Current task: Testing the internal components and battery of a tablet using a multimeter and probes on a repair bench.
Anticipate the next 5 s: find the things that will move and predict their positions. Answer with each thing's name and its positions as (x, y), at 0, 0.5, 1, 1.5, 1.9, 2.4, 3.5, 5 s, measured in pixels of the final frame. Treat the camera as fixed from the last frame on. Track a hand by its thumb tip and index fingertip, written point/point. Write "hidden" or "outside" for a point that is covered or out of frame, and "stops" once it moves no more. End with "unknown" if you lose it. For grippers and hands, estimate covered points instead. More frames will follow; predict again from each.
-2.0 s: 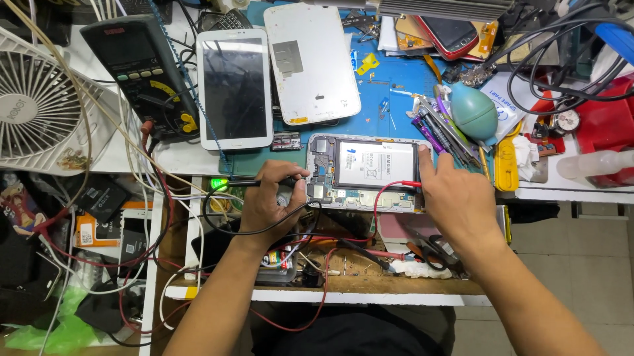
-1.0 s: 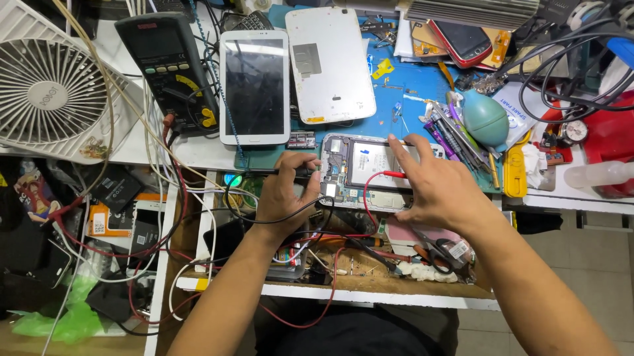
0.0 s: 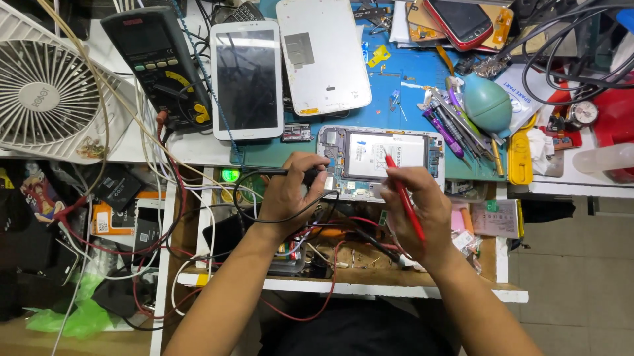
red multimeter probe: (404, 196) (373, 162) (369, 166) stops
black multimeter probe: (281, 172) (290, 173) (291, 173) (292, 173) (291, 171) (294, 170) stops
left hand: (323, 175)/(325, 163) (327, 174)/(330, 158) (327, 171)/(329, 155) (327, 170)/(328, 153) (328, 170)/(329, 152) (328, 169)/(330, 152) (328, 167)/(330, 149) (330, 169)/(335, 152)
right hand: (390, 195)/(388, 173) (357, 164)/(353, 157) (355, 170)/(351, 164) (352, 174)/(350, 168) stops

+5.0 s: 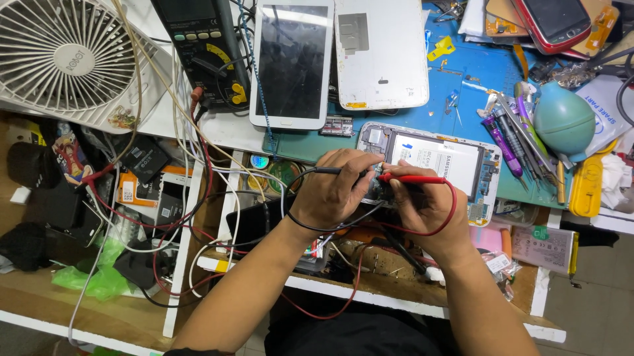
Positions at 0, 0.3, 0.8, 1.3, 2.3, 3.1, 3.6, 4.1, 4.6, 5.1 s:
black multimeter probe: (338, 170) (340, 172) (343, 172) (323, 147) (387, 144) (379, 150) (362, 143) (352, 137) (355, 141) (352, 136)
left hand: (372, 173)/(382, 156) (374, 174)/(385, 158) (370, 173)/(389, 157) (363, 167)/(333, 141) (386, 165)/(393, 146) (383, 166)/(391, 166) (374, 172)/(388, 161) (370, 169)/(386, 153) (369, 169)/(387, 153) (367, 166)/(384, 150)

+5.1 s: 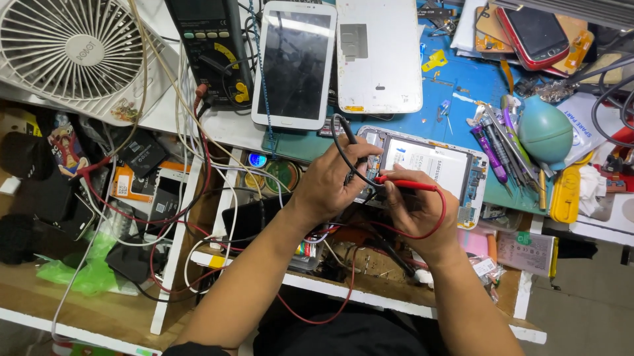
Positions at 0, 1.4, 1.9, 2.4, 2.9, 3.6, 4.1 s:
red multimeter probe: (408, 184) (410, 182) (405, 182) (397, 183) (395, 183) (388, 181) (389, 180)
black multimeter probe: (350, 135) (363, 138) (363, 138) (359, 145) stops
left hand: (363, 164)/(380, 150) (365, 168)/(391, 151) (368, 171)/(390, 154) (380, 187)/(384, 169) (377, 183)/(379, 175) stops
right hand: (388, 183)/(388, 177) (389, 184)/(389, 175) (385, 184)/(387, 177) (384, 181)/(383, 173) (387, 182)/(389, 171) (520, 163)/(520, 151) (582, 172)/(585, 159)

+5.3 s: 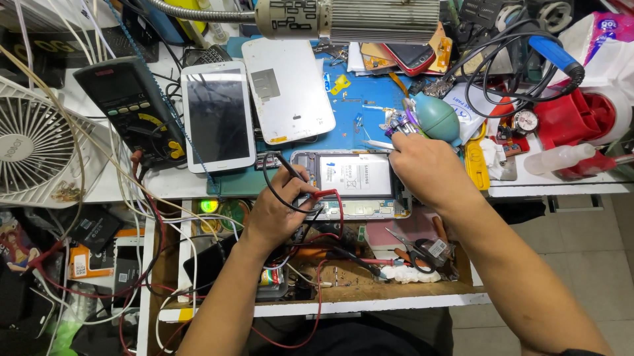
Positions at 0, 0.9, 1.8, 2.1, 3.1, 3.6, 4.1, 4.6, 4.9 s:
metal tweezers: (384, 146) (419, 122) (429, 182) (439, 179) (410, 174) stops
right hand: (403, 159)/(400, 162) (417, 146)/(413, 138) (431, 187)/(428, 169) (440, 189)/(440, 168) (423, 198)/(412, 175) (423, 199)/(412, 175) (422, 199)/(411, 175) stops

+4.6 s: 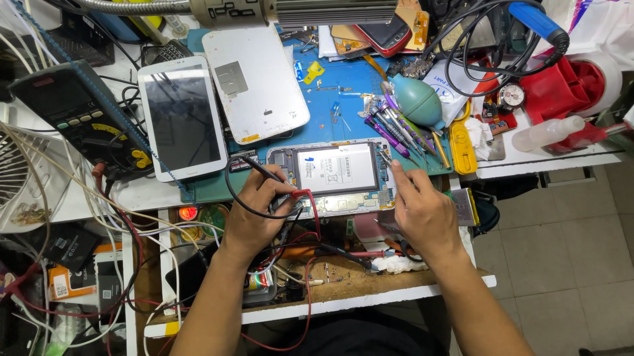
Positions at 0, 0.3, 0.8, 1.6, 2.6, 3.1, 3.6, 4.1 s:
red multimeter probe: (300, 193) (300, 192) (300, 193) (300, 194) (304, 191) (306, 189) (312, 186) (312, 186)

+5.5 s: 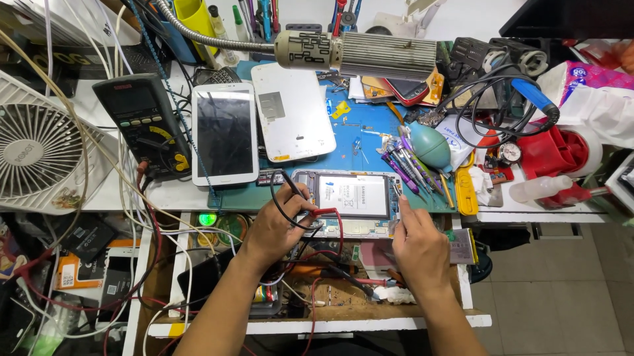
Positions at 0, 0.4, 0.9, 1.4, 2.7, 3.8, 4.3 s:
metal tweezers: (400, 194) (400, 194) (400, 194) (399, 194) (400, 193) (441, 227) (451, 198)
right hand: (402, 222)/(402, 197) (405, 221)/(401, 200) (404, 222)/(400, 200) (402, 224)/(402, 197) (402, 223)/(402, 196) (445, 220)/(442, 205) (436, 189)/(429, 184)

